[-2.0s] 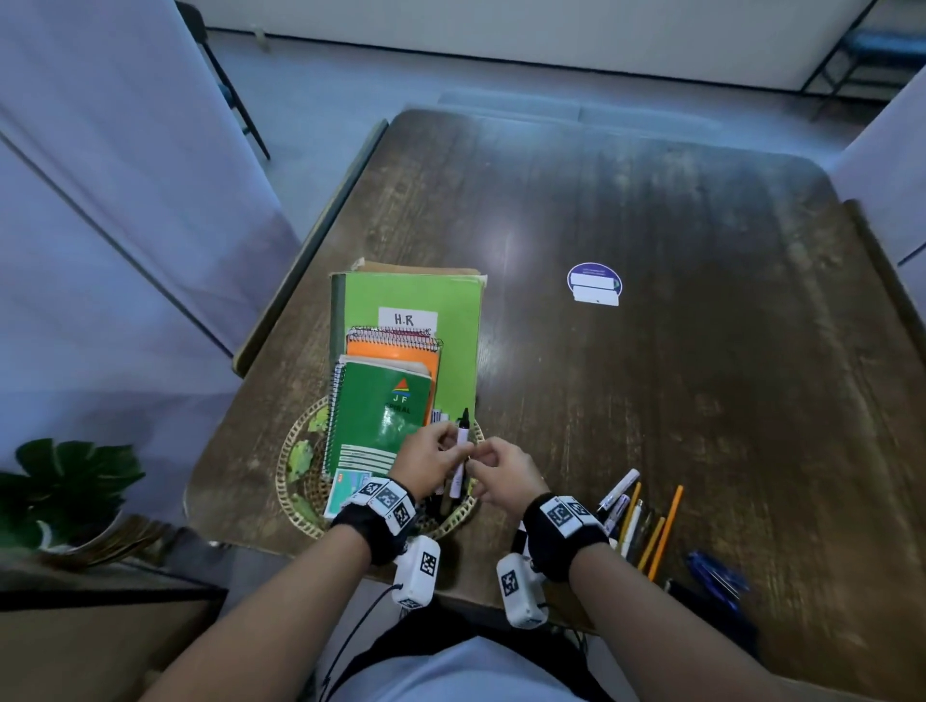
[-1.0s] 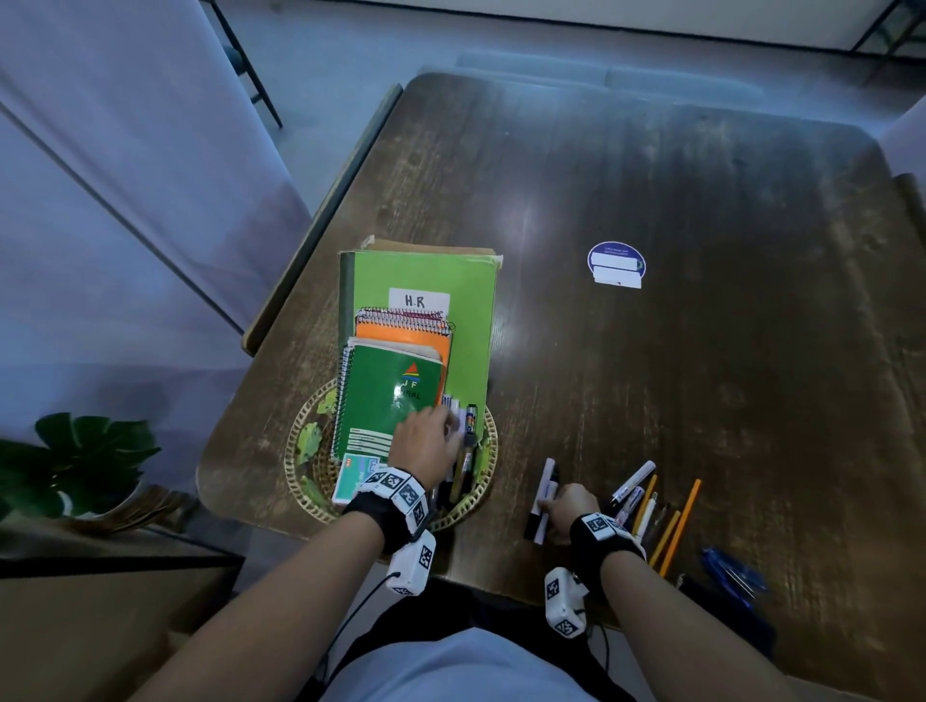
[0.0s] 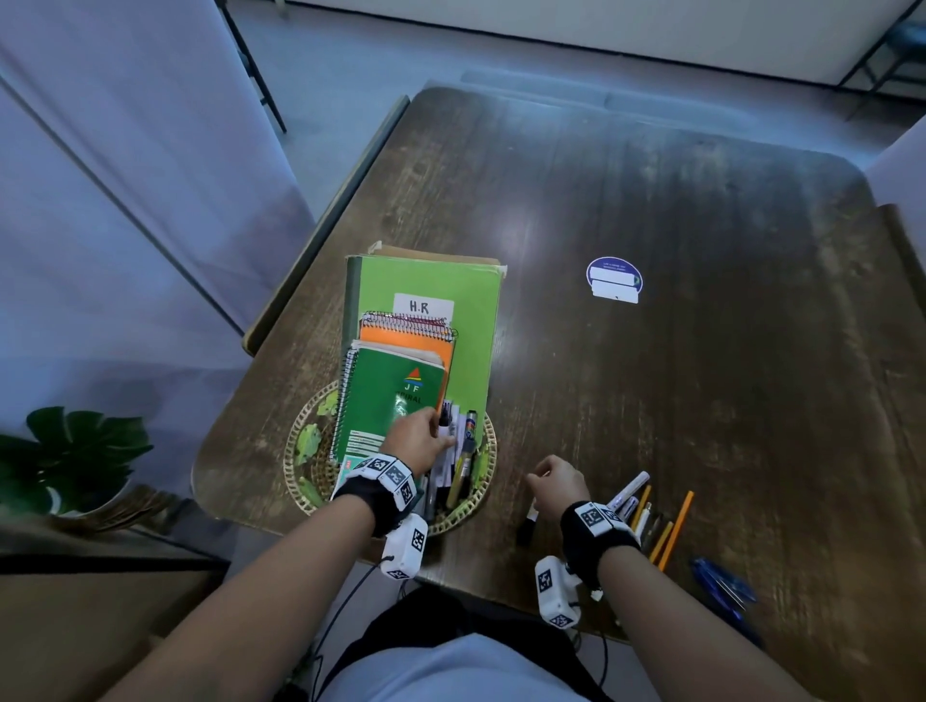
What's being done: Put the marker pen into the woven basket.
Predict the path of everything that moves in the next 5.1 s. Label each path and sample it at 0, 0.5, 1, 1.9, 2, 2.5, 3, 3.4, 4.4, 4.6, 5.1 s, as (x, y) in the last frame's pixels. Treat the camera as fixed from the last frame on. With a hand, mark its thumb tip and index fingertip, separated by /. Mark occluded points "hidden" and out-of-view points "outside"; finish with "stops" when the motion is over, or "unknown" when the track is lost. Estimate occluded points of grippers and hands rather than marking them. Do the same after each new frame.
white marker with black cap: (530, 518) (530, 518) (536, 475) (451, 438) (449, 440) hidden hidden hidden hidden hidden hidden
white marker with black cap: (625, 494) (625, 494) (625, 494) (625, 494) (625, 494) (625, 494) (621, 495) (588, 473) (452, 435) hidden hidden
left hand: (455, 433)/(441, 429) (445, 440)/(436, 435) (470, 435)/(470, 436) (461, 431)/(449, 425) (456, 434)/(446, 426) (478, 434)/(467, 426) (511, 454)/(506, 458) (518, 442)/(515, 451) (461, 424)/(446, 419) (476, 420)/(468, 421) (528, 459)/(527, 461)
right hand: (530, 475)/(532, 478) (521, 500)/(535, 507) (525, 485)/(531, 494) (492, 447)/(486, 450) (500, 450)/(494, 455) (570, 479)/(570, 482) (617, 484)/(629, 496) (585, 463)/(588, 475) (531, 464)/(530, 464) (581, 484)/(582, 488) (606, 505)/(610, 513)

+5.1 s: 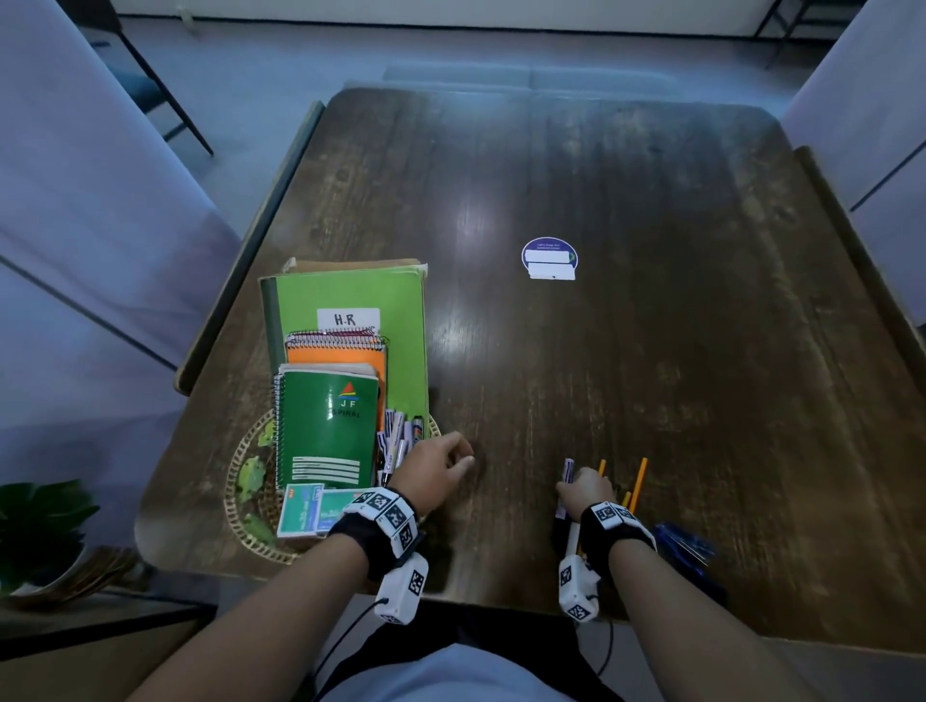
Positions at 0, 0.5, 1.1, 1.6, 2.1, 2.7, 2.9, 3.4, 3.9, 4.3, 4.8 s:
purple patterned marker: (564, 489) (451, 440) (373, 445) hidden hidden hidden hidden hidden hidden hidden hidden
slim white marker with black cap: (573, 540) (573, 540) (573, 540) (573, 540) (543, 530) (419, 452) (401, 459) (397, 469) (393, 475) (392, 503) (389, 494)
left hand: (471, 457)/(471, 459) (464, 443)/(462, 429) (393, 448)/(381, 437) (403, 455)/(387, 438) (445, 446)/(443, 454) (427, 454)/(417, 454) (409, 454)/(397, 454) (379, 468)/(364, 479) (391, 479)/(387, 474) (395, 479)/(391, 462) (403, 469)/(397, 445)
right hand: (562, 487)/(567, 494) (457, 427)/(464, 435) (529, 484)/(528, 490) (577, 517)/(584, 531) (546, 499)/(553, 517) (433, 425)/(442, 441) (432, 447)/(436, 462) (425, 473)/(430, 486) (414, 471)/(410, 463) (398, 475)/(407, 455) (408, 458)/(398, 434)

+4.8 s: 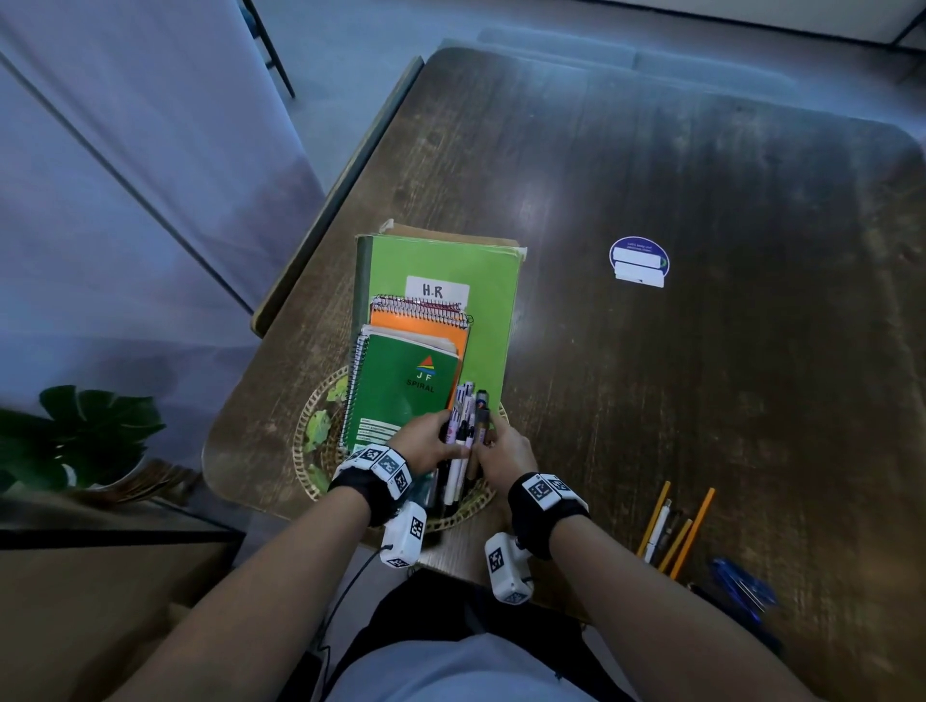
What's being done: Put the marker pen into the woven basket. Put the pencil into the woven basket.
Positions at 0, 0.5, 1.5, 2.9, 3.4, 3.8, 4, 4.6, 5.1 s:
thin dark pen: (667, 537) (667, 537) (667, 537) (667, 537) hidden hidden hidden (571, 426) (395, 398)
left hand: (471, 452)/(465, 427) (464, 456)/(446, 452) (462, 482)/(447, 456) (469, 432)/(446, 418) (583, 464)/(576, 465) (587, 495)/(581, 499) (586, 495)/(580, 499) (553, 457)/(554, 444) (397, 422)/(389, 417)
right hand: (477, 442)/(470, 416) (476, 452)/(470, 447) (461, 449)/(480, 435) (514, 439)/(517, 434) (665, 526)/(670, 534) (652, 538)/(656, 552) (653, 533)/(654, 547) (551, 444)/(555, 447) (458, 429)/(454, 438)

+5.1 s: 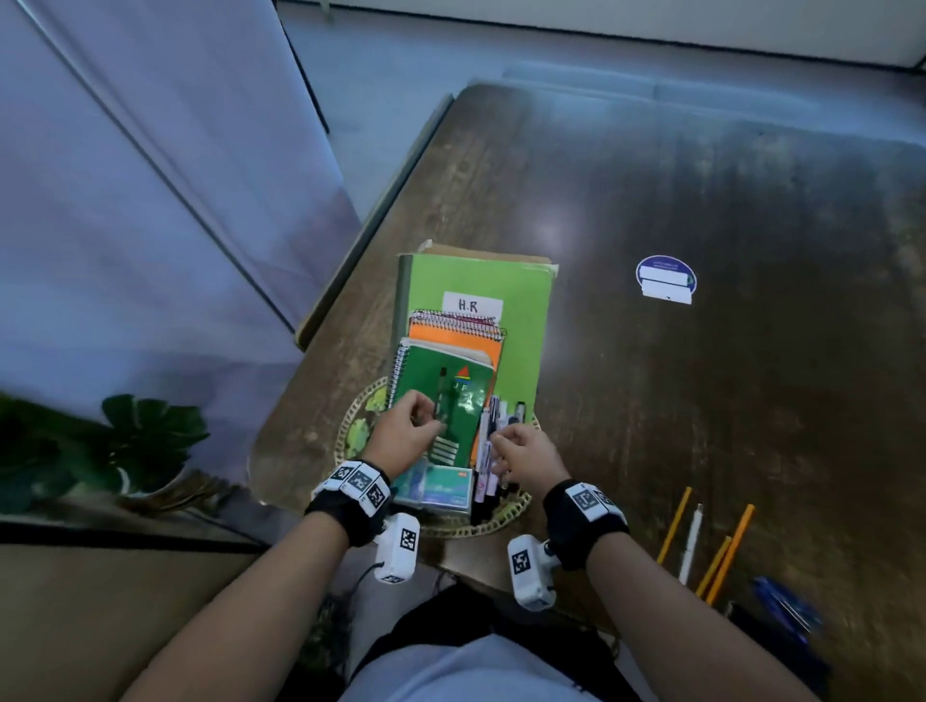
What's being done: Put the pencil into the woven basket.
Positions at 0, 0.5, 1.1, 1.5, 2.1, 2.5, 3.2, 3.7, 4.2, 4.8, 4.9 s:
thin white pen: (690, 544) (690, 544) (690, 544) (689, 544) (689, 545) (655, 487) (410, 402) (378, 415) (377, 423) (375, 433) (375, 433)
left hand: (436, 428)/(429, 423) (368, 432)/(370, 425) (390, 415)/(384, 422) (542, 436)/(535, 448) (639, 505)/(632, 510) (627, 481)/(630, 480) (410, 408)/(407, 416) (369, 426)/(374, 425) (399, 400)/(400, 395) (593, 455)/(597, 458) (617, 465)/(620, 468)
right hand: (494, 437)/(490, 445) (476, 436)/(470, 444) (524, 450)/(519, 455) (635, 495)/(631, 502) (692, 555)/(693, 559) (652, 497)/(656, 503) (484, 436)/(481, 444) (483, 445)/(480, 447) (502, 449)/(499, 451) (681, 518)/(678, 523) (699, 531)/(698, 536)

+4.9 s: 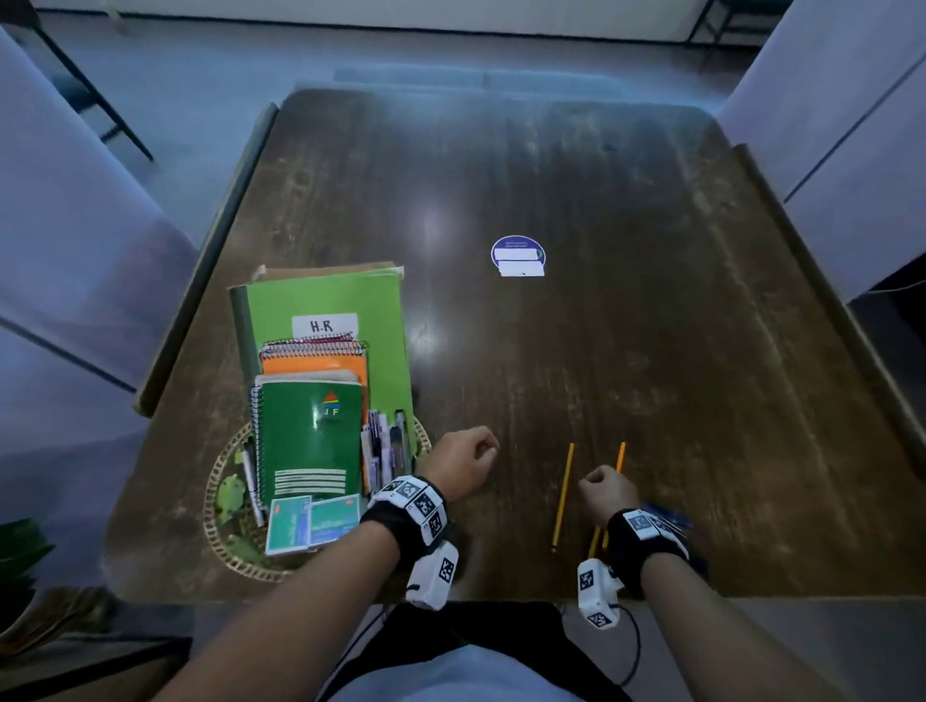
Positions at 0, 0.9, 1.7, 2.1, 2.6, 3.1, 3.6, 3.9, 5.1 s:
yellow-orange pencil: (561, 498) (524, 475) (331, 451) (223, 452) (240, 468) (246, 454) stops
bright orange pencil: (618, 463) (618, 463) (618, 463) (618, 463) (618, 463) (618, 463) (618, 463) (618, 463) (505, 434)
left hand: (494, 447)/(499, 449) (520, 466)/(519, 462) (331, 441)/(337, 442) (232, 453)/(233, 463) (242, 471)/(243, 474) (256, 446)/(259, 451) (453, 451)/(453, 452) (542, 476)/(540, 473) (516, 432)/(511, 438)
right hand: (582, 482)/(582, 487) (525, 484)/(527, 490) (420, 468)/(416, 464) (420, 468)/(417, 466) (419, 468)/(416, 463) (424, 464)/(423, 466) (529, 470)/(527, 471) (617, 493)/(620, 501) (509, 455)/(514, 463)

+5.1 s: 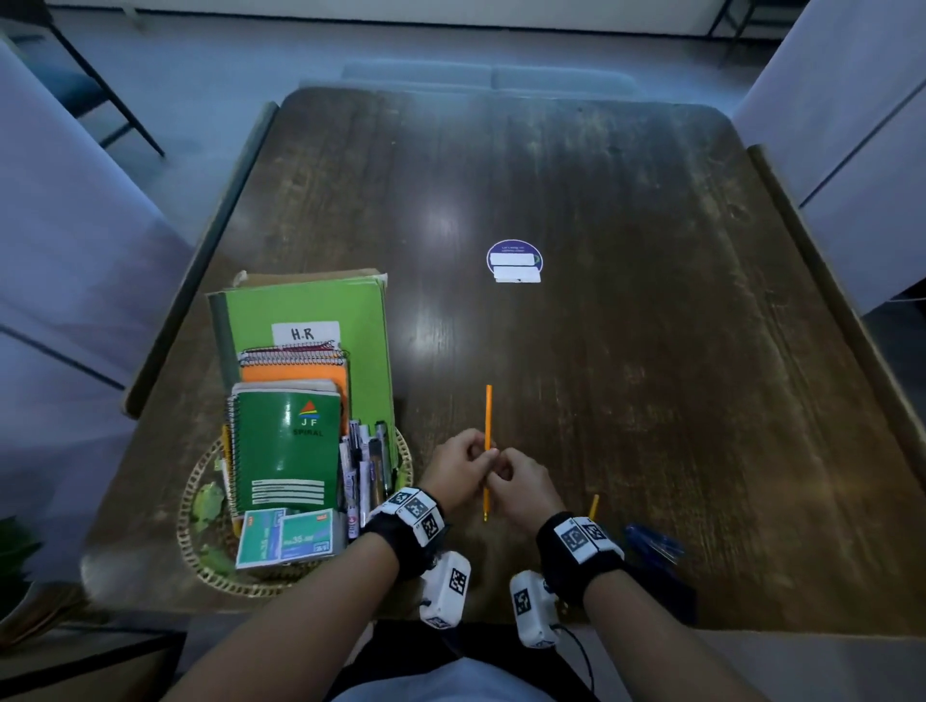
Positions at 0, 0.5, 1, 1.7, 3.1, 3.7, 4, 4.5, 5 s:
bright orange pencil: (488, 450) (340, 449) (208, 470) (229, 455) hidden hidden hidden hidden hidden
yellow pencil: (593, 508) (593, 508) (593, 508) (593, 508) (575, 546) (478, 473) (369, 436) (203, 459) (220, 448)
left hand: (496, 450)/(492, 456) (346, 444)/(350, 444) (212, 469)/(214, 461) (217, 480)/(219, 476) (519, 491)/(521, 494) (477, 474)/(479, 470) (377, 438)/(377, 433) (210, 446)/(211, 454) (212, 473)/(219, 465)
right hand: (487, 474)/(493, 482) (395, 477)/(400, 458) (398, 474)/(396, 468) (407, 478)/(404, 461) (580, 529)/(581, 542) (475, 457)/(482, 468) (425, 465)/(432, 464) (405, 475)/(401, 468) (405, 475)/(400, 466)

